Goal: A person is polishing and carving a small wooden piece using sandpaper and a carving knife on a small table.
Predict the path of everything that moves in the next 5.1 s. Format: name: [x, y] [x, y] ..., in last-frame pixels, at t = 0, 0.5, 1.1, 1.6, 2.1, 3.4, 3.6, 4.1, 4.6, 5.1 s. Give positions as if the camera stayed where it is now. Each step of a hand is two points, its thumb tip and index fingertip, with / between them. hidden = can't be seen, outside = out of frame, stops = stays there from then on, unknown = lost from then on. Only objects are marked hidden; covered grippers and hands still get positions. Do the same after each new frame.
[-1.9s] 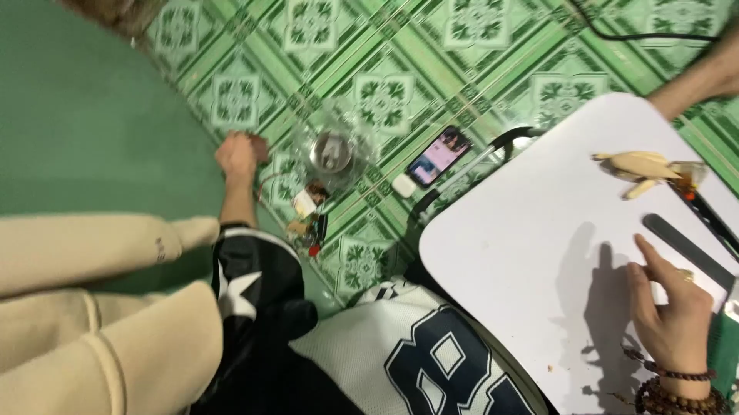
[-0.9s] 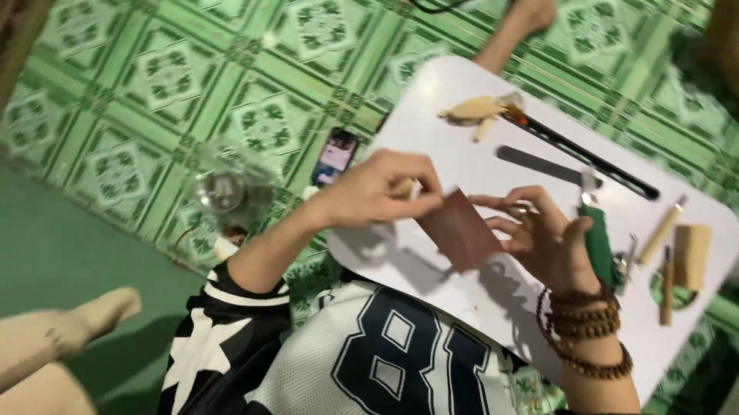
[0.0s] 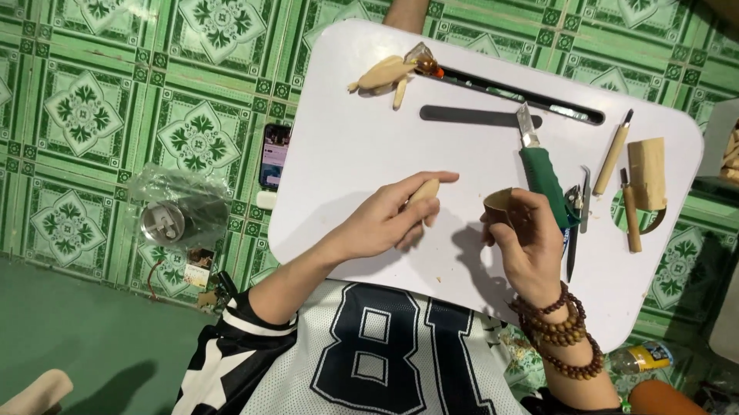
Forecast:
brown sandpaper piece: [498, 206] [481, 217] [466, 215] [458, 219] [475, 210] [472, 216] [476, 214] [450, 229] [473, 217] [465, 216]
small oval wooden piece: [424, 194] [447, 191] [462, 189] [460, 190] [460, 192] [464, 196] [465, 198] [467, 202] [477, 199] [472, 195]
left hand: [429, 201]/[454, 180] [432, 201]/[459, 175] [438, 186]/[471, 180] [436, 186]/[473, 178] [434, 191]/[471, 183] [440, 194]/[477, 187] [443, 196]/[480, 190] [435, 191]/[484, 191] [436, 204]/[489, 187] [438, 212]/[492, 182]
right hand: [497, 223]/[502, 195] [469, 223]/[485, 208] [474, 221]/[478, 218] [465, 224]/[467, 220] [481, 215]/[478, 211] [488, 218]/[478, 213] [484, 225]/[482, 220] [462, 233]/[462, 232] [485, 214]/[487, 218] [480, 210]/[478, 212]

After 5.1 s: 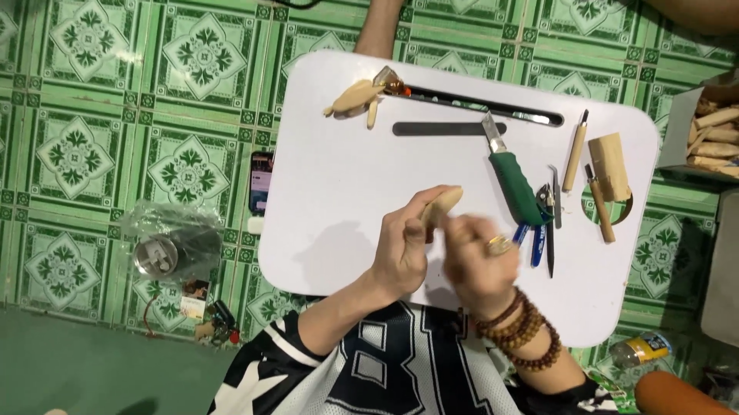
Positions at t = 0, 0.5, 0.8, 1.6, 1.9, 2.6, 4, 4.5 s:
brown sandpaper piece: [445, 225] [431, 226] [457, 200] [455, 216] [442, 236] [447, 231] [459, 224] [454, 225]
left hand: [410, 221]/[462, 190] [408, 228]/[458, 187] [410, 229]/[464, 188] [425, 210]/[460, 201] [423, 211]/[460, 201] [421, 206]/[455, 194] [422, 212]/[460, 197] [438, 227]/[460, 194]
right hand: [458, 218]/[457, 220] [444, 228]/[441, 226] [458, 206]/[464, 202] [460, 219]/[466, 218] [488, 229]/[484, 227] [454, 237]/[456, 238] [467, 220]/[487, 220] [456, 240]/[467, 227]

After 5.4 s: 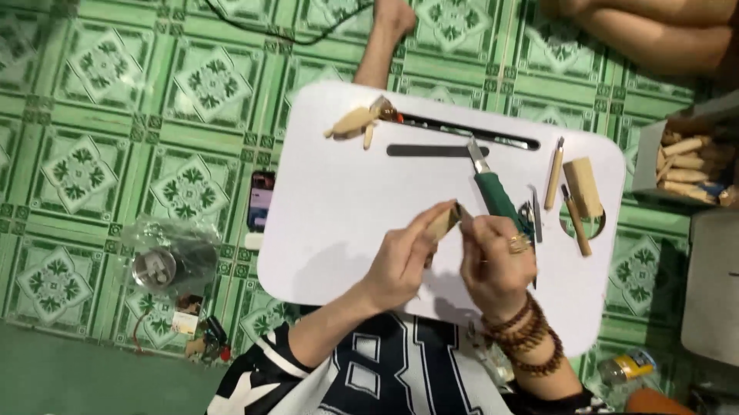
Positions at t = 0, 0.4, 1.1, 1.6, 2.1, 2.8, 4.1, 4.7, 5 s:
brown sandpaper piece: [462, 216] [459, 216] [437, 232] [448, 238] [484, 217] [448, 238] [481, 249] [453, 244] [464, 234]
small oval wooden piece: [440, 225] [439, 224] [448, 221] [449, 220] [442, 225] [439, 222] [432, 228] [420, 218] [413, 219]
left hand: [428, 232]/[449, 204] [422, 233]/[447, 208] [428, 236]/[453, 207] [433, 237]/[455, 203] [431, 234]/[450, 207] [422, 234]/[450, 218] [429, 250]/[437, 200] [421, 232]/[420, 204] [412, 225]/[418, 201]
right hand: [464, 225]/[467, 224] [459, 224]/[463, 223] [443, 240]/[444, 238] [453, 245]/[454, 253] [485, 229]/[487, 229] [460, 251]/[456, 248] [472, 256]/[469, 232] [454, 243]/[451, 230] [467, 237]/[460, 219]

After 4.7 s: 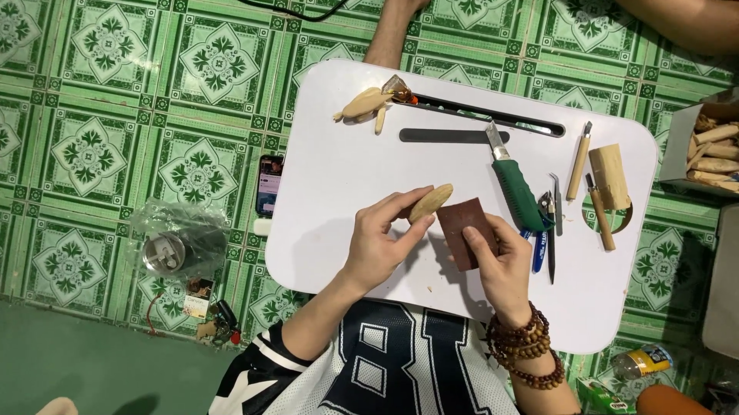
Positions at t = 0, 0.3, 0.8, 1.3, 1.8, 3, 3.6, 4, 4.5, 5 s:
brown sandpaper piece: [465, 231] [477, 220] [449, 210] [461, 211] [473, 223] stops
small oval wooden piece: [431, 202] [423, 203] [406, 211] [408, 203] [412, 202] [518, 182] [531, 167] [531, 162] [541, 160] [546, 160]
left hand: [431, 217]/[431, 187] [422, 209]/[429, 184] [408, 219]/[404, 197] [401, 214]/[407, 197] [407, 211]/[419, 165] [507, 197]/[543, 113] [499, 191]/[509, 151] [500, 184]/[506, 152] [492, 175]/[500, 153] [496, 172]/[500, 153]
right hand: [466, 228]/[462, 214] [479, 222]/[472, 203] [443, 229]/[445, 202] [454, 225]/[463, 197] [566, 241]/[582, 224] [526, 195]/[536, 155] [587, 180]/[564, 133] [579, 174]/[564, 144] [494, 207]/[505, 190] [490, 211]/[511, 175]

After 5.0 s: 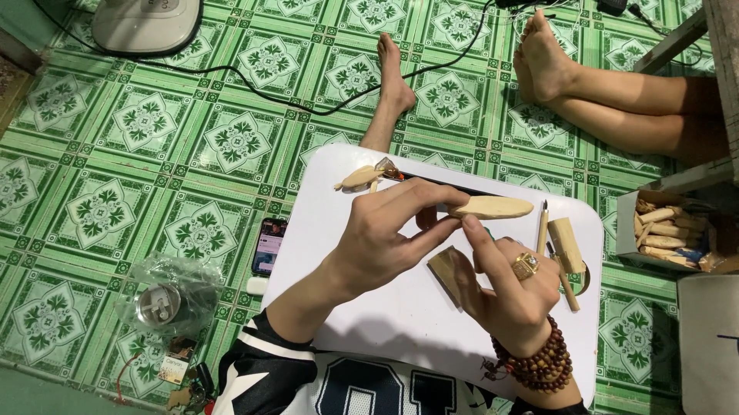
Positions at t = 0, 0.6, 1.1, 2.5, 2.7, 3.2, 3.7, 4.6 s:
small oval wooden piece: [491, 207] [481, 204] [480, 204] [481, 212] [470, 197] [463, 196] [443, 193] [422, 185]
brown-handled carving chisel: [566, 284] [566, 284] [566, 284] [566, 284] [566, 284] [556, 260] [547, 270] [547, 266]
blue-handled cutters: [501, 295] [501, 295] [501, 295] [501, 295] [501, 295] [501, 295] [501, 295] [510, 282]
left hand: [459, 217]/[460, 202] [454, 216]/[451, 199] [453, 218]/[449, 199] [472, 226]/[482, 194] [457, 203]/[475, 181] [455, 212]/[476, 170] [438, 207]/[461, 168] [425, 197]/[441, 165]
right hand: [458, 249]/[470, 221] [493, 247]/[499, 221] [517, 239]/[526, 212] [482, 232]/[515, 186] [602, 205]/[620, 178] [549, 266]/[551, 259] [547, 275]/[556, 272] [503, 297]/[525, 270]

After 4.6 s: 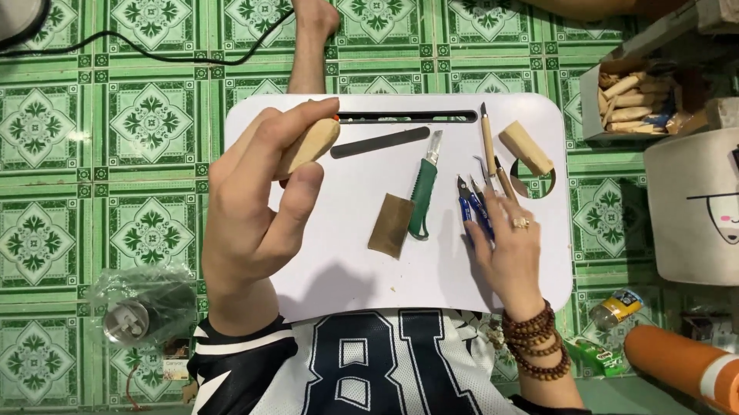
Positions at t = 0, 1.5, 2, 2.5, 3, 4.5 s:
small oval wooden piece: [308, 148] [331, 144] [330, 169] [315, 166] [332, 166] [329, 164]
green utility knife: [423, 190] [398, 189] [417, 202] [244, 399] [315, 325] [188, 373]
brown-handled carving chisel: [505, 183] [492, 214] [492, 214] hidden hidden hidden
blue-handled cutters: [472, 207] hidden [407, 299] stops
left hand: [312, 164]/[330, 112] [331, 172]/[323, 86] [337, 193]/[349, 142] [328, 194]/[287, 144] [339, 197]/[303, 142] [316, 199]/[339, 139]
right hand: [470, 223]/[487, 189] [409, 191]/[443, 205] [485, 167]/[476, 139] [441, 229]/[434, 179] [447, 207]/[446, 158] [401, 204]/[405, 148]

